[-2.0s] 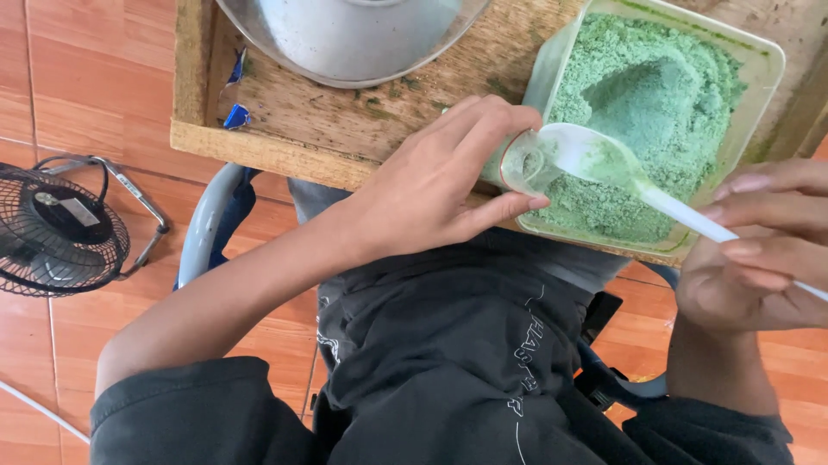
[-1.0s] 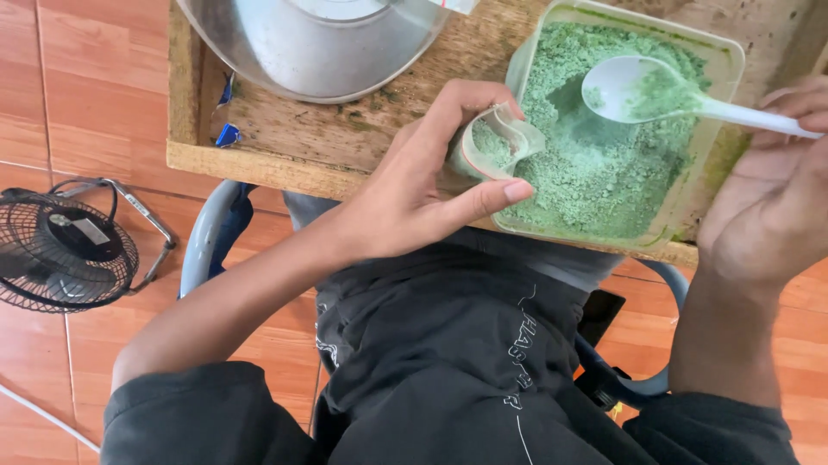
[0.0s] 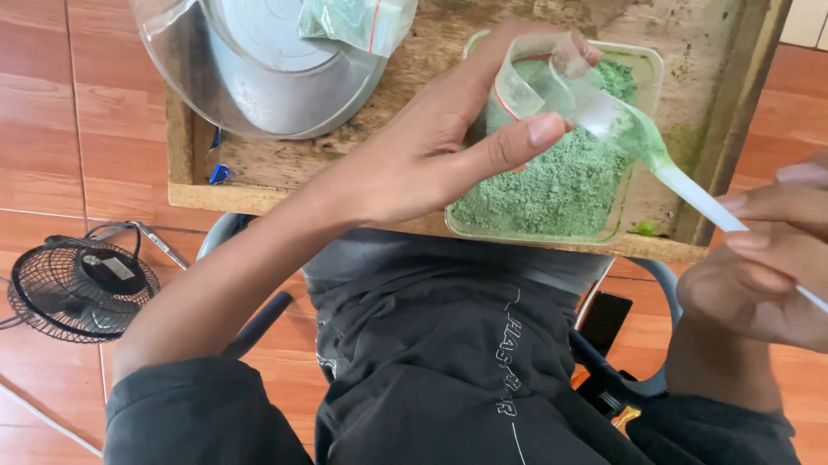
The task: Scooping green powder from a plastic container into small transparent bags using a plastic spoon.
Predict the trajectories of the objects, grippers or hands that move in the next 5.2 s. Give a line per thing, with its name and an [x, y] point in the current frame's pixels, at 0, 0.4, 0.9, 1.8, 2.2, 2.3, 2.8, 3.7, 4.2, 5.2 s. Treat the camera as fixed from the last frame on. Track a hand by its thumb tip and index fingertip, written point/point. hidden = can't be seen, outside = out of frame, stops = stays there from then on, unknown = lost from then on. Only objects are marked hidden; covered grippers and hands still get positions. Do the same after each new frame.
white plastic spoon: [675, 180] [660, 190] [657, 209] [609, 183] [604, 178] [618, 182] [603, 176] [602, 181] [629, 169] [624, 180]
small clear zip bag of green powder: [537, 88] [550, 78] [547, 66] [565, 51] [535, 40] [519, 32] [524, 38] [536, 68] [533, 79] [523, 54]
left hand: [551, 125]/[586, 69] [561, 118]/[592, 59] [563, 108]/[585, 56] [573, 100]/outside [553, 77]/outside [541, 61]/outside [546, 62]/outside [539, 111]/[579, 55] [545, 117]/[572, 78] [540, 92]/[579, 51]
right hand: [760, 261]/[745, 248] [703, 275]/[687, 246] [714, 309]/[686, 275] [669, 248]/[627, 260] [669, 252]/[624, 254] [684, 263]/[632, 260] [629, 260]/[605, 253] [658, 247]/[616, 258] [653, 276]/[627, 257] [624, 283]/[614, 253]

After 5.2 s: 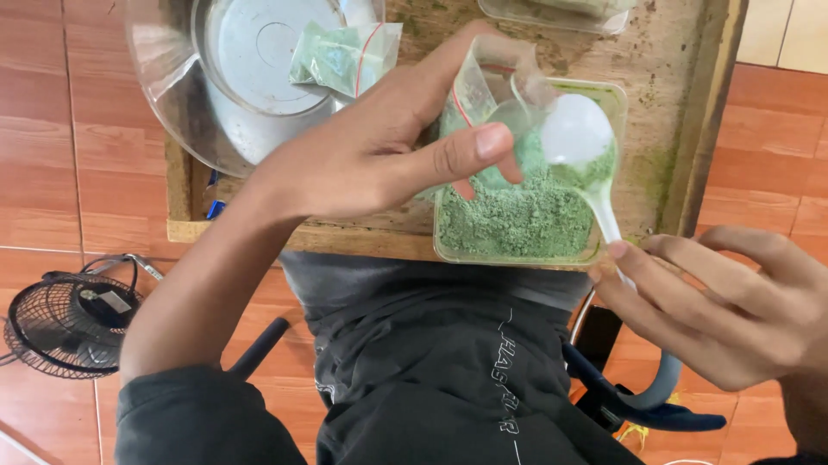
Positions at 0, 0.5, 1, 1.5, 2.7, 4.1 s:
white plastic spoon: [600, 201] [615, 195] [628, 187] [607, 179] [557, 187] [567, 183]
small clear zip bag of green powder: [494, 103] [473, 94] [461, 87] [434, 78] [403, 192] [402, 202]
left hand: [508, 139]/[545, 97] [482, 127]/[525, 92] [470, 120]/[513, 84] [431, 113]/[496, 59] [424, 220]/[417, 165] [395, 438]/[475, 202]
right hand: [606, 298]/[595, 271] [649, 271]/[620, 259] [664, 267]/[626, 256] [660, 256]/[624, 247] [597, 190]/[621, 178] [672, 308]/[704, 311]

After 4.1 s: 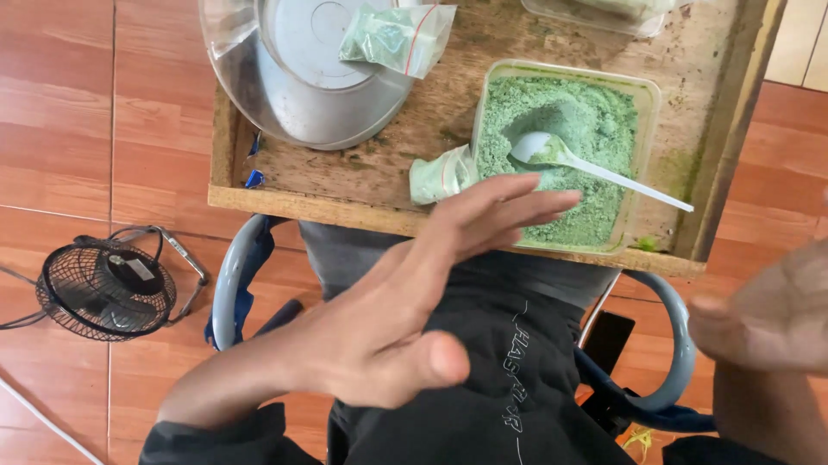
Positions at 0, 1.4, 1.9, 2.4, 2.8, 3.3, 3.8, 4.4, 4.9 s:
white plastic spoon: [598, 171] [598, 171] [598, 171] [598, 171] [587, 164] [558, 138] [577, 133] [599, 142] [643, 127]
small clear zip bag of green powder: [441, 177] [441, 177] [441, 177] [441, 177] [453, 187] [418, 180] [420, 190] [464, 149] [453, 147]
left hand: [465, 356]/[524, 172] outside outside/[777, 163] [431, 219]/[424, 171] [462, 222]/[471, 149] [439, 211]/[441, 151] [431, 210]/[459, 162] [479, 187]/[479, 102] [472, 181]/[465, 114]

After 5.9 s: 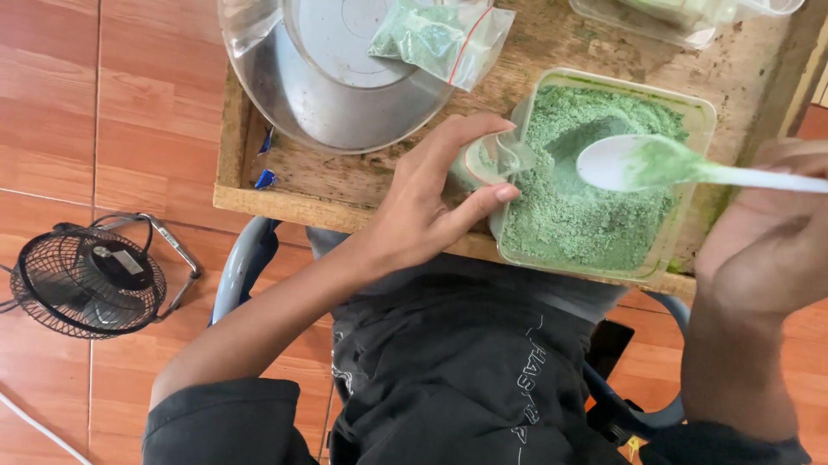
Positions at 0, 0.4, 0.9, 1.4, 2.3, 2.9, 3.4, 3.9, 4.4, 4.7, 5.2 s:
white plastic spoon: [714, 173] [696, 164] [681, 150] [673, 144] [662, 136] stops
small clear zip bag of green powder: [490, 160] [468, 152] [490, 209] [757, 180] outside [820, 236] [553, 223] [515, 244] [513, 238] [498, 232] [496, 221]
left hand: [509, 189]/[507, 128] [468, 172]/[494, 121] [477, 248]/[515, 160] [767, 220]/[824, 138] outside outside [562, 310]/[511, 166] [507, 325]/[473, 186] [510, 316]/[473, 182] [499, 307]/[460, 180] [489, 282]/[463, 169]
right hand: outside/[782, 189] [771, 164]/[756, 179] [728, 134]/[758, 120] [613, 335]/[779, 211] [587, 297]/[681, 237] [696, 283]/[798, 132] unknown

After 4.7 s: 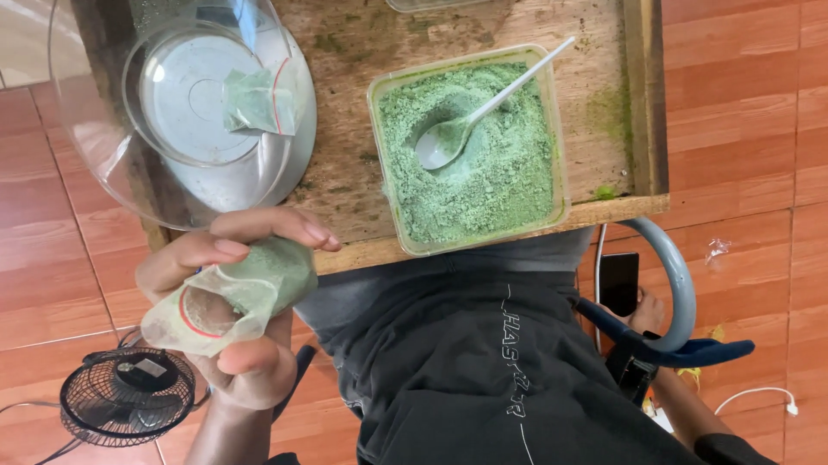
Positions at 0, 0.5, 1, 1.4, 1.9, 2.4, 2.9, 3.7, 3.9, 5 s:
white plastic spoon: [492, 103] [492, 103] [492, 103] [492, 103] [492, 103] [492, 103] [492, 103] [481, 124] [484, 122] [490, 147]
small clear zip bag of green powder: [233, 297] [246, 284] [225, 257] [217, 263] [215, 262] [224, 258] [329, 252] [358, 202] [357, 200] [366, 199]
left hand: [233, 361]/[227, 255] [236, 339]/[238, 241] [210, 308]/[223, 219] [200, 316]/[216, 221] [201, 319]/[212, 216] [221, 313]/[228, 214] [344, 287]/[336, 219] [379, 225]/[351, 172] [380, 222]/[348, 169] [400, 224]/[354, 161]
right hand: [606, 305]/[626, 287] [598, 296]/[619, 301] [608, 287]/[635, 287] [605, 285]/[643, 294] [607, 291]/[643, 303] [677, 275]/[695, 277] [747, 82]/[744, 65] [481, 114]/[484, 108] [492, 108]/[486, 105] [513, 139]/[508, 146]

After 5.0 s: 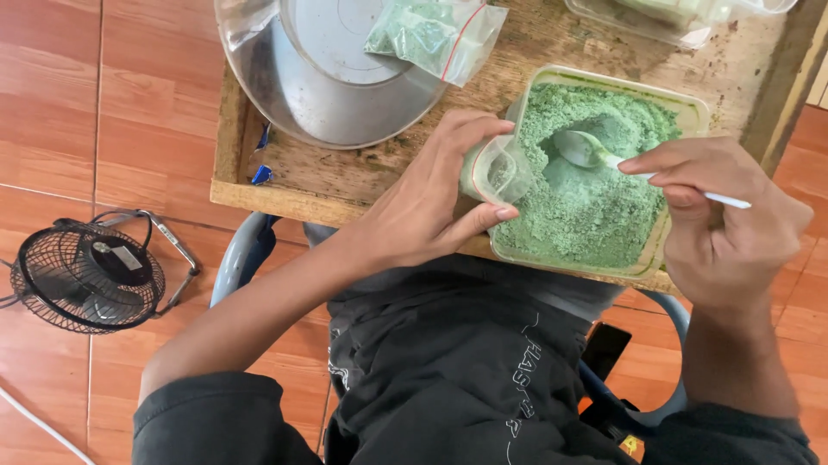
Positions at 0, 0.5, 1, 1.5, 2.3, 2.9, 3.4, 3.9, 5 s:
white plastic spoon: [640, 172] [627, 187] [630, 189] [649, 163] [686, 144] [666, 181] [704, 177] [638, 185] [650, 182]
left hand: [514, 209]/[507, 129] [510, 210]/[509, 131] [511, 207]/[513, 135] [507, 202]/[511, 135] [517, 212]/[515, 145] [521, 215]/[520, 144] [519, 214]/[515, 141] stops
right hand: [682, 173]/[662, 177] [655, 197]/[638, 194] [664, 197]/[640, 194] [695, 165]/[670, 164] [771, 116]/[742, 127] [809, 200]/[761, 195] outside/[803, 209] [683, 210]/[665, 192] [697, 181]/[646, 179]

